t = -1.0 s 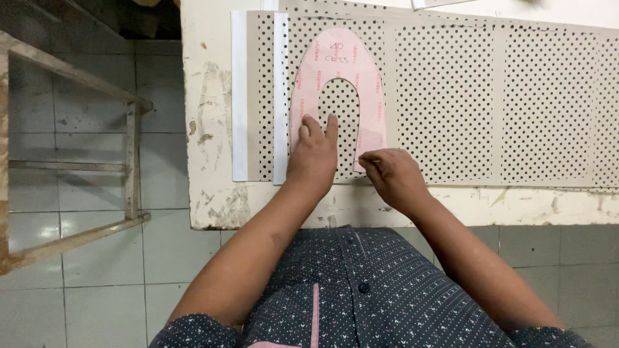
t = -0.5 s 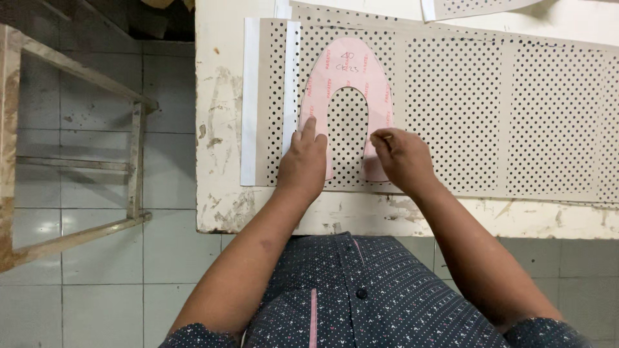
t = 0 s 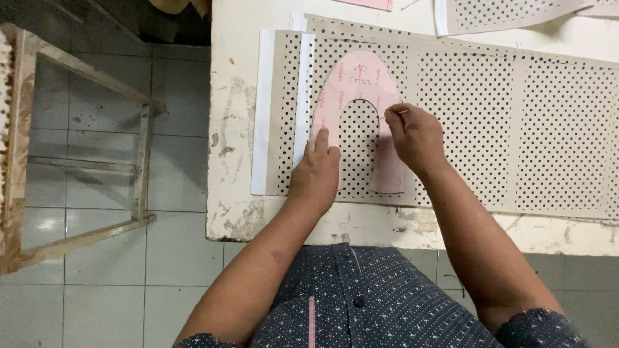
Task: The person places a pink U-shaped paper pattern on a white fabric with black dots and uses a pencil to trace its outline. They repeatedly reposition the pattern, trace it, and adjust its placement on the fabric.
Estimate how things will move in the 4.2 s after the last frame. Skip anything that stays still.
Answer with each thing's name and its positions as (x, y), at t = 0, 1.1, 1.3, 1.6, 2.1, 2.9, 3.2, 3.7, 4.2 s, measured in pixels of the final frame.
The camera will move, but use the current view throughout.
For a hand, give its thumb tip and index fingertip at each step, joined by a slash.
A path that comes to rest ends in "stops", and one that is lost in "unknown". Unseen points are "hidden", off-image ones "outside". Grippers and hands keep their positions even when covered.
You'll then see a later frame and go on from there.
small pencil: (395, 113) (350, 177) (350, 179) (353, 189) (353, 193) (319, 195) (349, 193) (409, 142) (409, 138)
left hand: (326, 164)/(329, 158) (326, 176)/(330, 152) (327, 184)/(330, 152) (327, 185)/(329, 153) (318, 181)/(328, 154) (318, 181)/(328, 154) (319, 182)/(328, 155) (316, 178)/(312, 130) (315, 173)/(305, 140)
right hand: (387, 114)/(389, 112) (350, 181)/(348, 175) (351, 187)/(348, 181) (351, 194)/(351, 188) (350, 198)/(349, 192) (321, 201)/(317, 193) (345, 196)/(346, 192) (400, 146)/(398, 140) (393, 140)/(396, 138)

